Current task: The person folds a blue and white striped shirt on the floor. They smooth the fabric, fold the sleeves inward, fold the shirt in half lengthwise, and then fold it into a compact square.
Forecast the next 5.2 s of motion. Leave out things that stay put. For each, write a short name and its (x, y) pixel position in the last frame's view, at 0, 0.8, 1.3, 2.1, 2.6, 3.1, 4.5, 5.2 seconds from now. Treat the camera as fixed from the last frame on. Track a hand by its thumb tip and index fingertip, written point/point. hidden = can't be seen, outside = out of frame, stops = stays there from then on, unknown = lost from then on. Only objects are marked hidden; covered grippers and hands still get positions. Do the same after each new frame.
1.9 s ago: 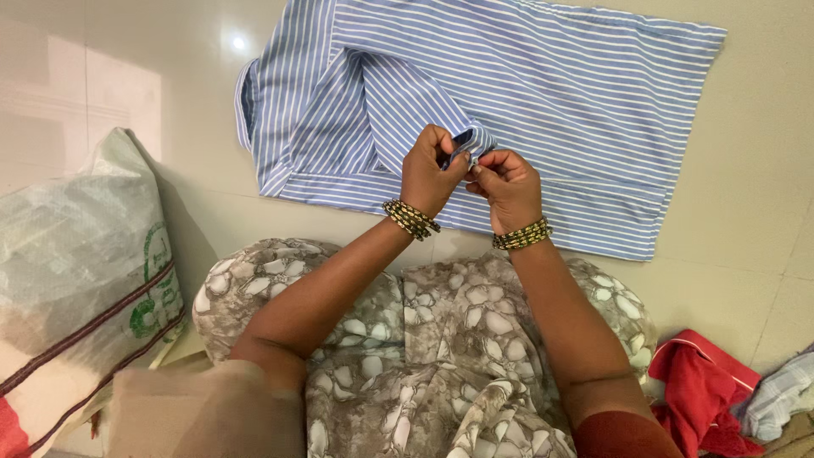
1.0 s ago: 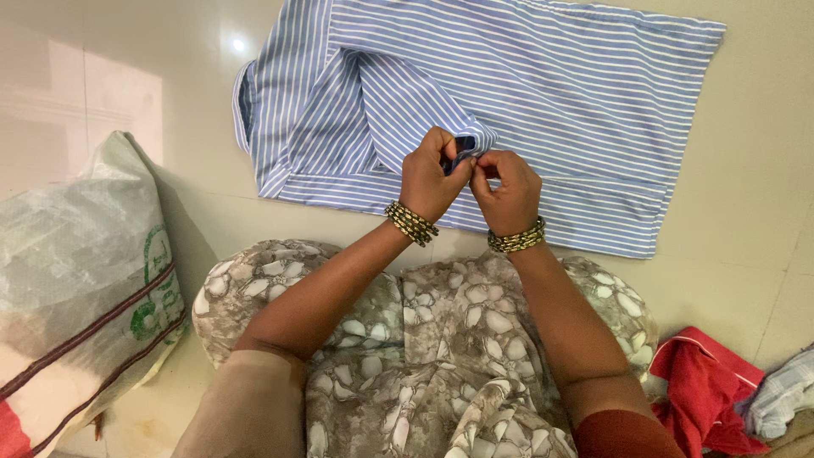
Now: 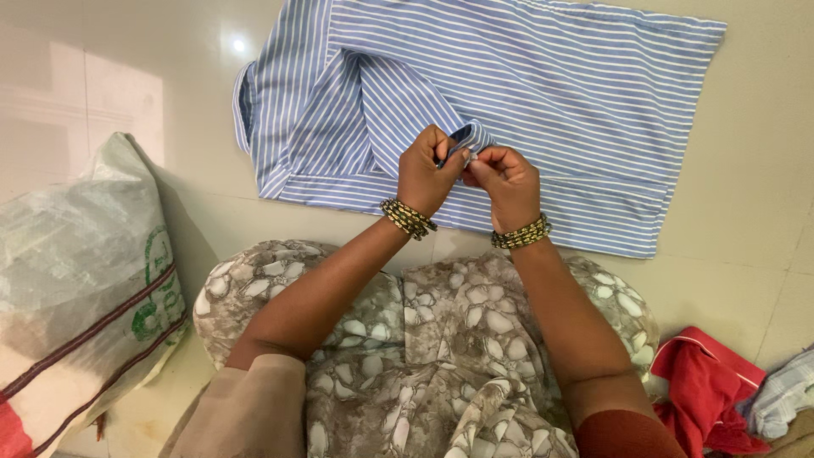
blue and white striped shirt: (490, 109) (486, 108) (469, 102) (445, 136) (416, 121) (454, 134) (475, 118) (479, 111)
left hand: (466, 150)/(440, 159) (464, 155)/(447, 155) (458, 158)/(452, 148) (501, 258)/(521, 193) (509, 205)/(502, 172) (424, 166)/(419, 154) (324, 137)/(311, 138) (360, 153)/(351, 137)
right hand: (476, 161)/(477, 157) (482, 151)/(483, 149) (497, 169)/(493, 152) (506, 281)/(500, 289) (528, 210)/(553, 190) outside (632, 192)/(638, 185) (626, 188)/(623, 189)

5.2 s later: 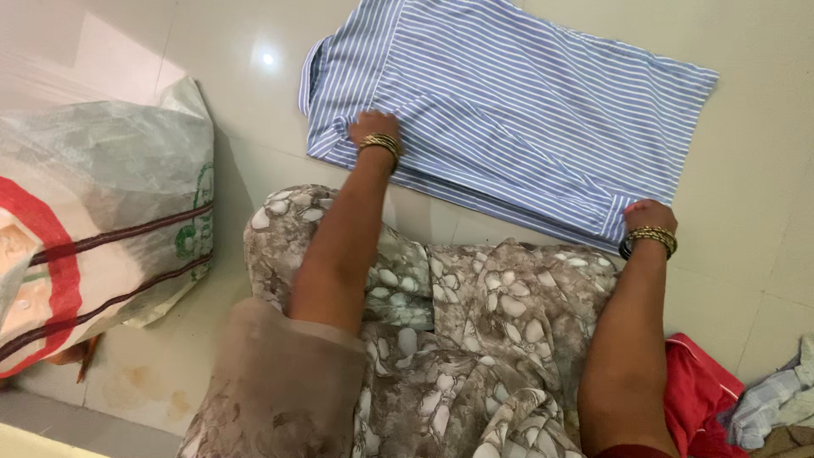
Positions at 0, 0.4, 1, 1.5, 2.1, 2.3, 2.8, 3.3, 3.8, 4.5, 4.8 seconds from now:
blue and white striped shirt: (509, 121) (492, 115) (494, 116) (503, 123) (496, 113) (500, 102) (496, 117) (499, 123) (494, 134) (498, 138) (517, 133)
left hand: (394, 140)/(387, 125) (444, 137)/(446, 117) (425, 139)/(418, 106) (402, 132)/(380, 99) (494, 174)/(492, 142) (459, 154)/(458, 121) (413, 140)/(400, 122) (409, 169)/(404, 147) (446, 152)/(444, 137) (479, 107)/(470, 89) (525, 104)/(522, 70)
right hand: (630, 213)/(627, 214) (569, 184)/(564, 182) (482, 191)/(507, 155) (502, 205)/(541, 163) (453, 188)/(463, 154) (463, 180)/(475, 147) (535, 192)/(547, 175) (552, 215)/(560, 200) (537, 179)/(535, 173) (590, 122)/(608, 110) (596, 111)/(607, 94)

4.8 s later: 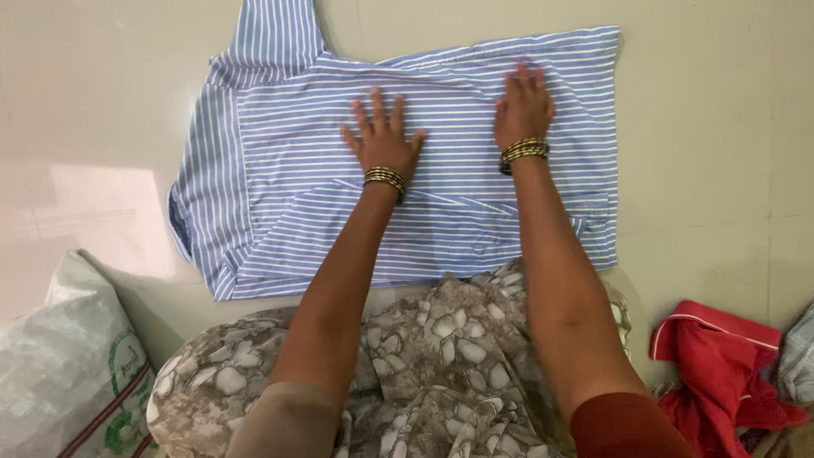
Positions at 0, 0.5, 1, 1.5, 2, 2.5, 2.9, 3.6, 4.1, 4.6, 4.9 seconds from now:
blue and white striped shirt: (432, 159) (417, 159) (426, 164) (400, 156) (415, 161) (409, 167) (435, 166) (445, 171) (386, 181) (405, 180) (413, 179)
left hand: (423, 133)/(406, 101) (417, 108)/(393, 68) (427, 137)/(408, 93) (305, 56)/(315, 43) (284, 101)/(288, 104) (343, 180)/(342, 168) (425, 160)/(412, 161) (440, 146)/(420, 110) (442, 161)/(433, 126) (350, 158)/(328, 147) (380, 135)/(386, 117)
right hand: (503, 103)/(505, 82) (504, 73)/(529, 34) (534, 126)/(553, 89) (590, 27)/(585, 18) (638, 55)/(631, 59) (586, 143)/(580, 141) (500, 144)/(495, 148) (500, 119)/(521, 82) (455, 151)/(460, 117) (449, 157)/(455, 124) (450, 161)/(456, 128)

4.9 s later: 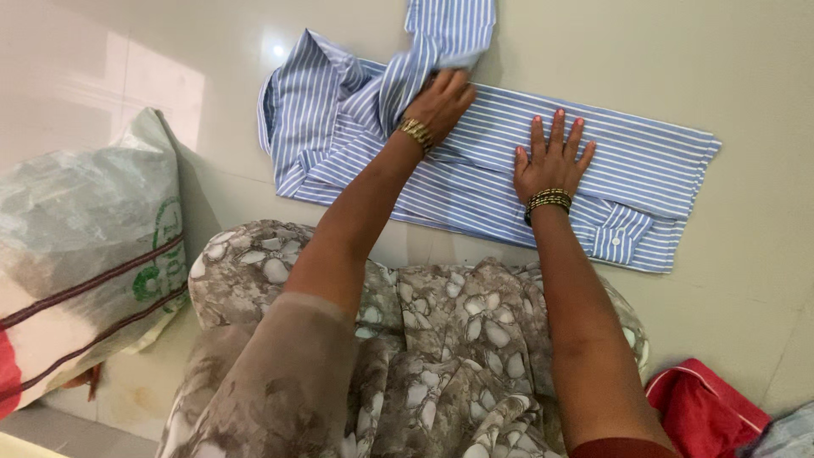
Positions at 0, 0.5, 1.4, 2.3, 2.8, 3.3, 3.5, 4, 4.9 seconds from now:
left hand: (457, 101)/(470, 84) (351, 50)/(361, 31) (269, 87)/(259, 78) (325, 61)/(300, 21) (414, 101)/(418, 84) (357, 90)/(329, 53) (410, 115)/(423, 74) (446, 126)/(453, 87) (459, 120)/(441, 82)
right hand: (519, 148)/(537, 118) (523, 148)/(541, 114) (531, 146)/(549, 116) (535, 149)/(552, 119) (535, 148)/(552, 118) (534, 150)/(551, 120) (533, 152)/(552, 120) (439, 119)/(444, 106) (625, 152)/(666, 139)

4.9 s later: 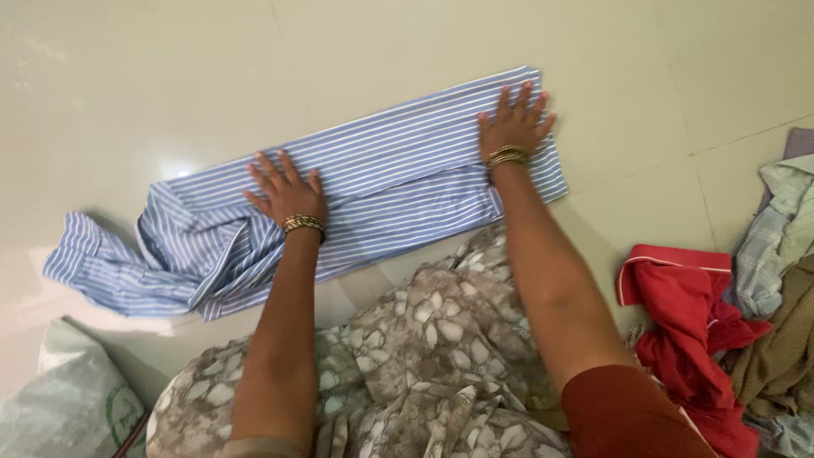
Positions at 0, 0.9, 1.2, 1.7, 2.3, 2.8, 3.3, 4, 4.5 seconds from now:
blue and white striped shirt: (362, 193) (361, 182) (372, 183) (346, 191) (353, 174) (352, 219) (347, 283) (343, 301) (339, 295)
left hand: (322, 168)/(289, 145) (341, 159)/(309, 132) (352, 161)/(328, 133) (183, 213)/(127, 198) (117, 196)/(88, 209) (369, 312)/(378, 288) (387, 375)/(327, 332) (342, 371)/(346, 321) (362, 369)/(352, 327)
right hand: (474, 115)/(500, 87) (462, 99)/(487, 67) (393, 151)/(400, 111) (399, 149)/(405, 113) (416, 182)/(416, 161) (377, 257)/(369, 238) (409, 325)/(394, 319) (385, 399)/(375, 398) (425, 404)/(372, 416)

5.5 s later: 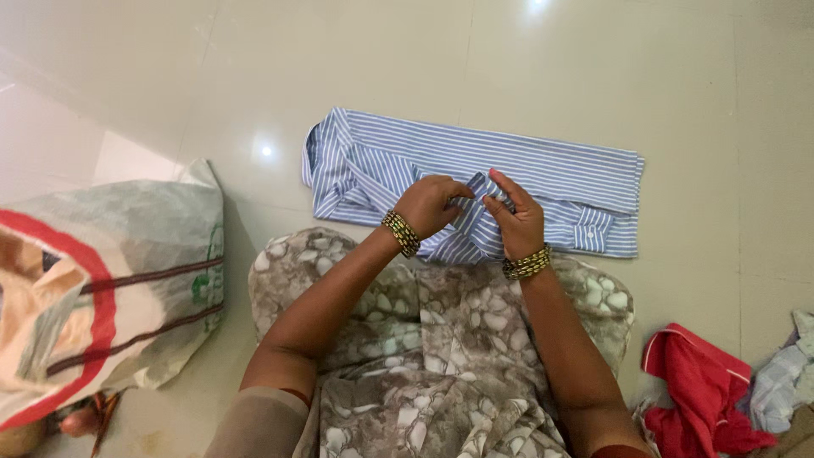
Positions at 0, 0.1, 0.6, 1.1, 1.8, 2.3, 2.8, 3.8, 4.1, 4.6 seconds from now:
left hand: (460, 208)/(468, 194) (459, 197)/(464, 191) (448, 167)/(452, 165) (446, 171)/(447, 163) (452, 177)/(445, 163) (454, 177)/(448, 167) (453, 178)/(450, 169) (455, 184)/(452, 184) (453, 192)/(453, 193) (454, 187)/(460, 190)
right hand: (484, 199)/(492, 172) (482, 189)/(488, 169) (469, 177)/(472, 159) (460, 178)/(463, 165) (459, 187)/(462, 183) (463, 183)/(467, 181) (467, 182)/(470, 180) (458, 190)/(460, 171) (454, 198)/(456, 185) (457, 190)/(467, 183)

